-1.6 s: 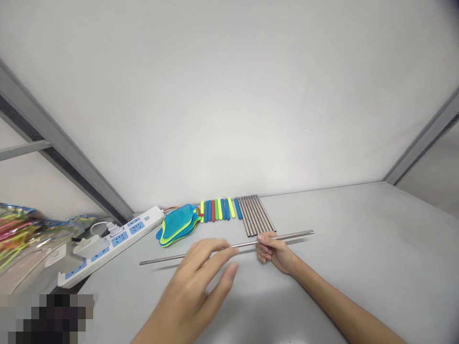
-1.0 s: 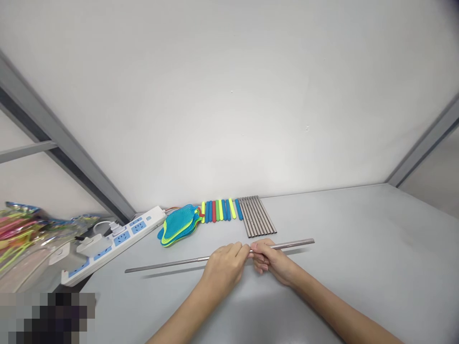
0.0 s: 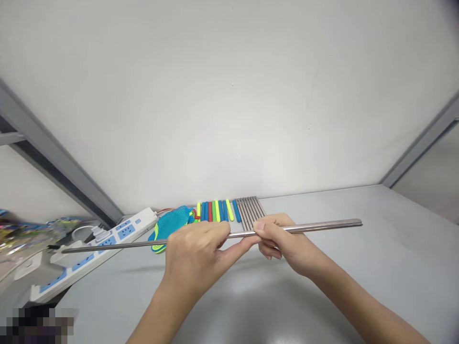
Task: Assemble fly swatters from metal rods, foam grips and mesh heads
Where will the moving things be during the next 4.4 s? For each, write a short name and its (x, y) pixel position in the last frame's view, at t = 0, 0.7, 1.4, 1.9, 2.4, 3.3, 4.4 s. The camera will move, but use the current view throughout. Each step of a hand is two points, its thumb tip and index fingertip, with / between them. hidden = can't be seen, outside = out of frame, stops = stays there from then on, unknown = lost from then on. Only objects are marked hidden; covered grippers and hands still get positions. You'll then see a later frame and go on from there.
telescopic metal rod: (222, 236) (221, 226) (216, 224) (210, 221) (195, 238) (202, 245) (216, 235)
left hand: (248, 238)/(215, 254) (238, 230)/(207, 242) (228, 228)/(198, 240) (219, 225)/(190, 237) (246, 234)/(227, 242) (252, 241)/(249, 250) (243, 237)/(227, 250)
right hand: (256, 226)/(277, 246) (264, 217)/(286, 235) (266, 214)/(287, 232) (269, 211)/(286, 229) (266, 212)/(278, 235) (257, 224)/(266, 264) (264, 225)/(286, 239)

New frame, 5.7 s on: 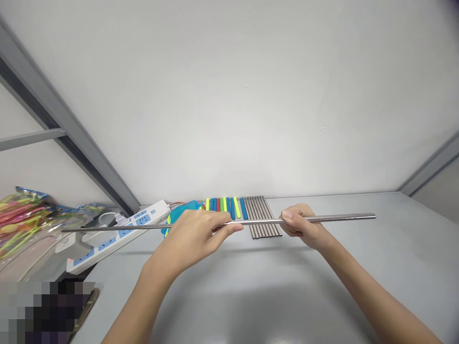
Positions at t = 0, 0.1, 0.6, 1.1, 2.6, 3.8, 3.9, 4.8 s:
telescopic metal rod: (222, 224) (218, 223) (210, 221) (192, 231) (199, 228) (198, 224) (198, 224) (202, 222)
left hand: (236, 227)/(217, 238) (236, 226)/(216, 236) (245, 225)/(229, 232) (262, 234)/(248, 241) (251, 232)/(227, 243) (242, 225)/(216, 237) (243, 224)/(216, 237) (239, 224)/(215, 237)
right hand: (283, 213)/(302, 228) (282, 213)/(299, 227) (274, 219)/(290, 234) (263, 224)/(278, 245) (276, 222)/(294, 235) (288, 213)/(306, 227) (290, 213)/(307, 226) (302, 210)/(316, 224)

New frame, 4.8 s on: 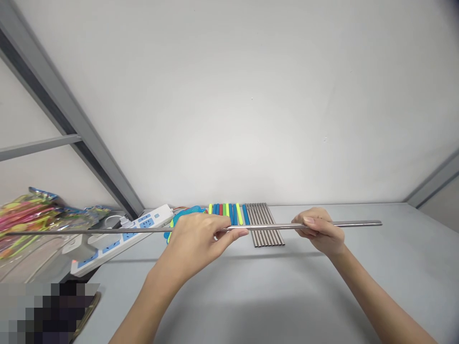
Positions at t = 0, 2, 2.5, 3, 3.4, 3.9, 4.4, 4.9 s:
telescopic metal rod: (204, 228) outside (248, 331) (286, 299) (253, 313) (260, 318) (257, 308) (248, 273)
left hand: (241, 231)/(217, 243) outside unknown

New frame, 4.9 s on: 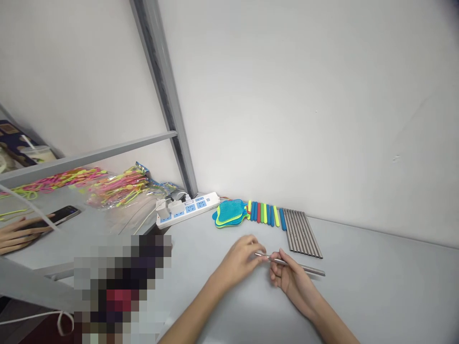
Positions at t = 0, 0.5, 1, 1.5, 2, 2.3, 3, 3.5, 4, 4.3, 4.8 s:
telescopic metal rod: (290, 265) (298, 265) (306, 264) (308, 262) (317, 264) (322, 263) (316, 269) (307, 261) (255, 212) (261, 222) (270, 239)
blue mesh swatter head: (230, 211) (230, 210) (233, 222) (257, 275) (259, 266) (262, 269) (255, 278) (245, 266) (223, 245) (223, 253) (220, 258)
blue foam grip: (283, 219) (283, 219) (283, 219) (283, 219) (283, 219) (283, 219) (283, 219) (283, 219) (281, 215) (281, 217) (300, 209)
left hand: (264, 252)/(266, 251) (232, 225)/(236, 216) (233, 236)/(239, 227) (273, 307)/(258, 258) (277, 271)/(266, 241) (278, 274)/(267, 243) (276, 273)/(273, 265) (275, 265)/(274, 270) (241, 235)/(247, 230) (244, 241)/(250, 232) (256, 247)/(254, 257)
right hand: (285, 252)/(274, 258) (290, 252)/(275, 246) (297, 251)/(282, 243) (297, 249)/(283, 247) (311, 249)/(296, 252) (315, 249)/(299, 252) (303, 254)/(289, 267) (295, 250)/(279, 259) (282, 215)/(280, 221) (279, 224)/(277, 221) (310, 216)/(302, 212)

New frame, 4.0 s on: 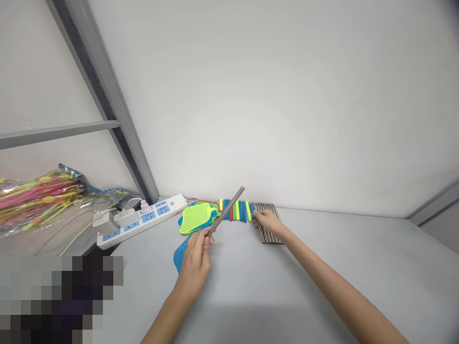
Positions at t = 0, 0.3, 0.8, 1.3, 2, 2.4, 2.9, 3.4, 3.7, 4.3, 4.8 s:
telescopic metal rod: (224, 212) (231, 222) (242, 238) (242, 241) (246, 250) (250, 249) (261, 277) (268, 300) (268, 294) (276, 271) (282, 271)
blue mesh swatter head: (188, 256) (188, 265) (184, 273) (183, 272) (188, 273) (190, 269) (200, 285) (209, 297) (208, 285) (217, 273) (220, 268)
blue foam grip: (252, 211) (252, 213) (269, 203) (292, 230) (295, 247) (291, 245) (291, 276) (293, 300) (291, 296) (303, 272) (313, 271)
left hand: (209, 240)/(216, 234) (213, 247)/(220, 235) (226, 250)/(226, 261) (228, 250)/(229, 257) (232, 256)/(235, 261) (231, 256)/(236, 259) (248, 278)/(245, 289) (255, 303)/(259, 306) (258, 293)/(261, 298) (269, 275)/(273, 279) (251, 274)/(260, 278)
right hand: (253, 212)/(251, 218) (251, 221)/(249, 218) (279, 209)/(271, 205) (303, 231)/(293, 227) (306, 245)/(295, 244) (304, 243)/(294, 247) (297, 280)/(289, 284) (290, 296)/(289, 314) (292, 286)/(284, 297) (284, 255)/(275, 269) (274, 257)/(274, 270)

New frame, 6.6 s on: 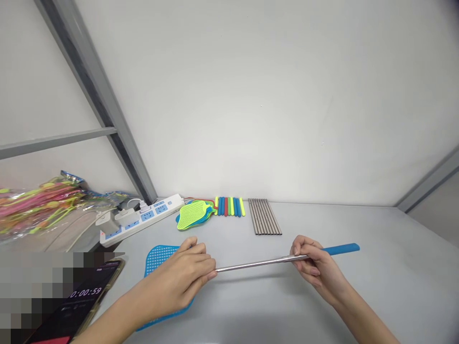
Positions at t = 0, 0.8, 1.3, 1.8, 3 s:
telescopic metal rod: (269, 262) (267, 262) (264, 256) (267, 255) (234, 257)
blue mesh swatter head: (165, 280) (155, 276) (150, 255) (136, 235) (78, 248)
blue foam grip: (339, 249) (340, 252) (332, 254) (351, 265) (336, 254)
left hand: (209, 273)/(200, 287) (224, 270)/(226, 272) (269, 263)/(267, 261) (269, 260)/(256, 262) (280, 261)/(269, 265)
right hand: (300, 249)/(303, 253) (300, 246)/(295, 257) (287, 240)/(284, 256) (296, 241)/(295, 257) (287, 240)/(289, 259)

